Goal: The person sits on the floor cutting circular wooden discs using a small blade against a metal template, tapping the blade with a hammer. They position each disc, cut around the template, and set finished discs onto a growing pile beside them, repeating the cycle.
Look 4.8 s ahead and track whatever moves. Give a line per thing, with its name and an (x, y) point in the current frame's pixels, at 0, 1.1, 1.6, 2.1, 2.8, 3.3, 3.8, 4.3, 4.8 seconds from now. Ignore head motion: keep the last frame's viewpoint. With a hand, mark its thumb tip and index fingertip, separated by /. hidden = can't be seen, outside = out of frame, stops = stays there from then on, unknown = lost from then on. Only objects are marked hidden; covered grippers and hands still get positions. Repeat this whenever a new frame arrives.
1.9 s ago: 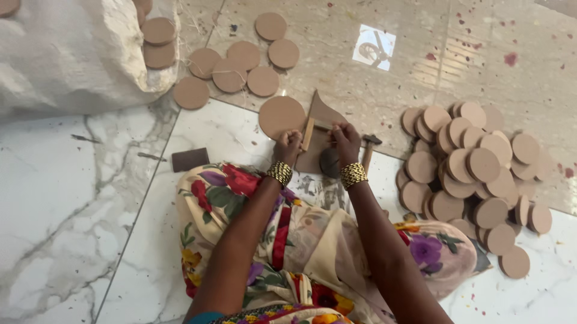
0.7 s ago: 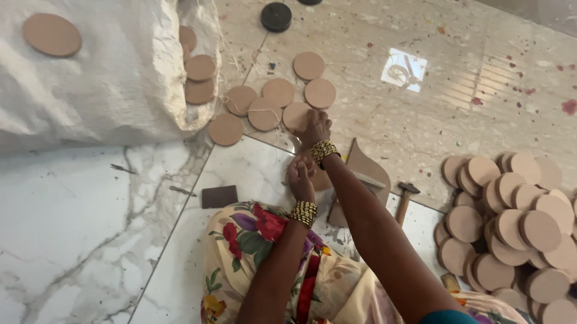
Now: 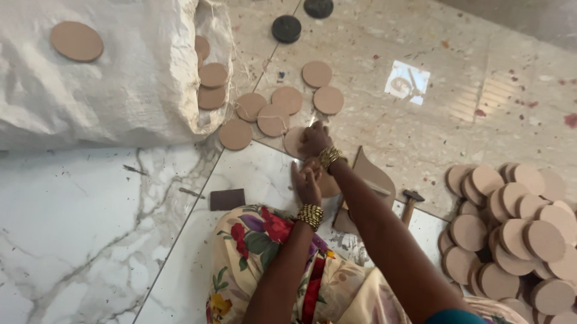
small tan wooden disc: (298, 141) (325, 184) (330, 189) (362, 200) (370, 211) hidden hidden hidden hidden
black round metal template: (365, 205) (365, 205) (358, 202) (401, 184) (381, 191) (365, 196) (364, 195) (366, 201) (365, 203)
left hand: (306, 165)/(294, 157) (314, 177)/(314, 169) (320, 186)/(318, 179) (357, 197)/(348, 183) (367, 221)/(353, 185) (371, 223)/(350, 183) (366, 214)/(344, 180) (371, 221)/(351, 184) (366, 218)/(350, 184)
right hand: (296, 149)/(300, 134) (385, 206)/(394, 190) (347, 218)/(364, 194) (393, 194)/(419, 185) (371, 203)/(394, 188) (357, 209)/(379, 195) (357, 210)/(376, 191) (381, 195)/(383, 186) (370, 199)/(372, 196)

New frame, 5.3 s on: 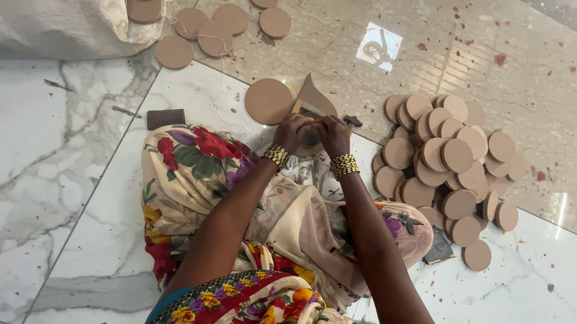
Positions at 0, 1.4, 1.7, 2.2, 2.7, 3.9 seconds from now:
small wooden-handled hammer: (348, 135) (348, 135) (348, 135) (348, 135) (348, 135) (331, 137)
right hand: (315, 124)/(318, 122) (297, 146)/(321, 116) (309, 139)/(325, 111) (319, 122)/(320, 119) (319, 122)/(320, 121) (334, 142)/(340, 135)

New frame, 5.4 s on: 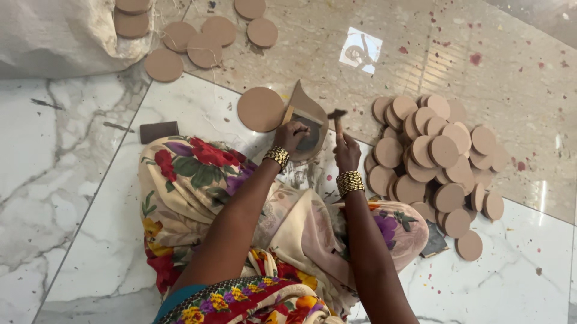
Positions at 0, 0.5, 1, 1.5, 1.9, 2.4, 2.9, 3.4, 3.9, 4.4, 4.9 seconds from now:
small tan wooden disc: hidden hidden (290, 125) (283, 128) (277, 125) (309, 129) (453, 142) stops
small tan wooden disc: (205, 50) (205, 50) (205, 50) (205, 50) (205, 50) (205, 50) (205, 50) (205, 50) (207, 51) (228, 70) (300, 128)
black round metal template: (306, 135) (303, 133) (299, 123) (304, 125) (304, 141) stops
thin white string: (206, 49) (206, 49) (206, 49) (206, 49) (206, 49) (206, 49) (206, 49) (206, 49) (207, 52) (213, 69) (273, 118)
left hand: (310, 130)/(309, 128) (279, 120)/(280, 117) (285, 120)/(290, 111) (276, 119)/(290, 116) (249, 114)/(286, 113) (272, 121)/(295, 130) (282, 123)/(289, 126) (234, 84)/(234, 89) (205, 53)/(178, 53) (228, 67)/(205, 61) (290, 127)/(288, 115)
right hand: (339, 134)/(337, 134) (300, 142)/(316, 123) (297, 139)/(304, 127) (312, 131)/(313, 124) (300, 150)/(313, 136) (325, 127)/(327, 128) (388, 127)/(390, 121) (322, 126)/(322, 123) (319, 128)/(318, 125) (321, 124)/(320, 122) (307, 127)/(312, 118)

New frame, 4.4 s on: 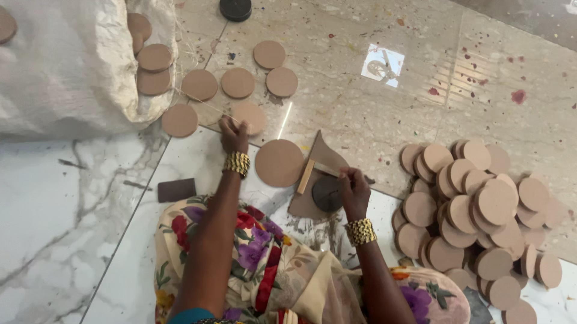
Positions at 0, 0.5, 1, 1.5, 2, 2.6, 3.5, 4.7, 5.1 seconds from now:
small tan wooden disc: (247, 118) (321, 183) (309, 162) (306, 172) (322, 188) hidden hidden hidden hidden
black round metal template: (328, 193) (328, 193) (328, 193) (337, 187) (346, 178) (322, 185) stops
thin metal nail-like blade: (333, 192) hidden hidden hidden hidden hidden (326, 182) (326, 184) (330, 180)
thin white string: (232, 118) (292, 171) (287, 157) (285, 155) (284, 158) (283, 150) stops
left hand: (246, 115)/(224, 109) (310, 180)/(308, 165) (296, 161)/(297, 164) (294, 173)/(294, 169) (313, 198)/(304, 177) (270, 172)/(243, 159) (313, 192)/(310, 167) (307, 186)/(310, 172) (327, 188)/(329, 178)
right hand: (343, 173)/(343, 171) (329, 180)/(334, 168) (331, 182)/(339, 168) (327, 193)/(343, 185) (336, 186)/(353, 178) (314, 199)/(327, 180) (339, 188)/(343, 174) (334, 182)/(330, 178) (355, 177)/(351, 171)

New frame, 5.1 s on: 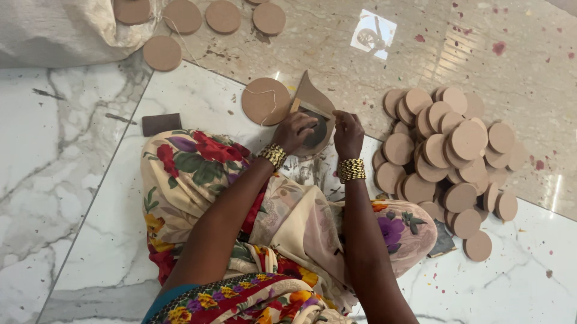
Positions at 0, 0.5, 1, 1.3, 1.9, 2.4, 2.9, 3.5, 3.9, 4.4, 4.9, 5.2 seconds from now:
left hand: (312, 130)/(315, 120) (314, 126)/(315, 121) (314, 128)/(314, 123) (316, 128)/(314, 123) (314, 126)/(313, 121) (297, 115)/(298, 110) (294, 128)/(293, 119) (315, 126)/(313, 122) (315, 125)/(313, 122) (316, 124)/(313, 120) (313, 124)/(314, 118) (287, 114)/(287, 105)
right hand: (339, 120)/(336, 113) (311, 146)/(330, 118) (310, 148)/(324, 117) (311, 147)/(324, 117) (319, 127)/(322, 114) (316, 120)/(317, 120) (316, 120)/(317, 119) (345, 119)/(343, 117) (312, 145)/(329, 132) (313, 143)/(329, 130) (300, 147)/(325, 111) (294, 145)/(325, 106)

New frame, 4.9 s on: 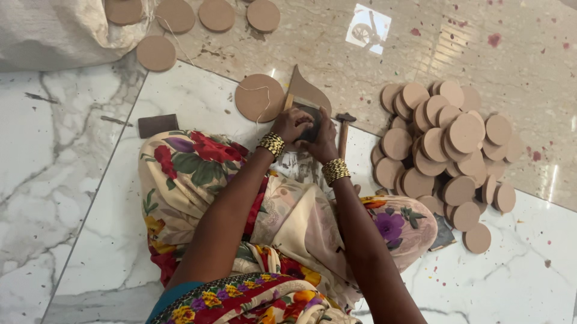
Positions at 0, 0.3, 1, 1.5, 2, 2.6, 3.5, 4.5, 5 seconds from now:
small wooden-handled hammer: (343, 137) (343, 137) (343, 137) (343, 137) (343, 137) (343, 137) (331, 130) (327, 126) (326, 128)
left hand: (311, 121)/(311, 116) (284, 111)/(284, 102) (288, 118)/(286, 104) (311, 120)/(315, 110) (308, 121)/(309, 118) (311, 120)/(312, 115) stops
right hand: (298, 144)/(322, 108) (292, 143)/(322, 103) (294, 139)/(320, 104) (325, 114)/(323, 105) (312, 117)/(312, 115) (326, 112)/(333, 105) (331, 135)/(337, 133) (328, 132)/(334, 122) (327, 136)/(334, 126)

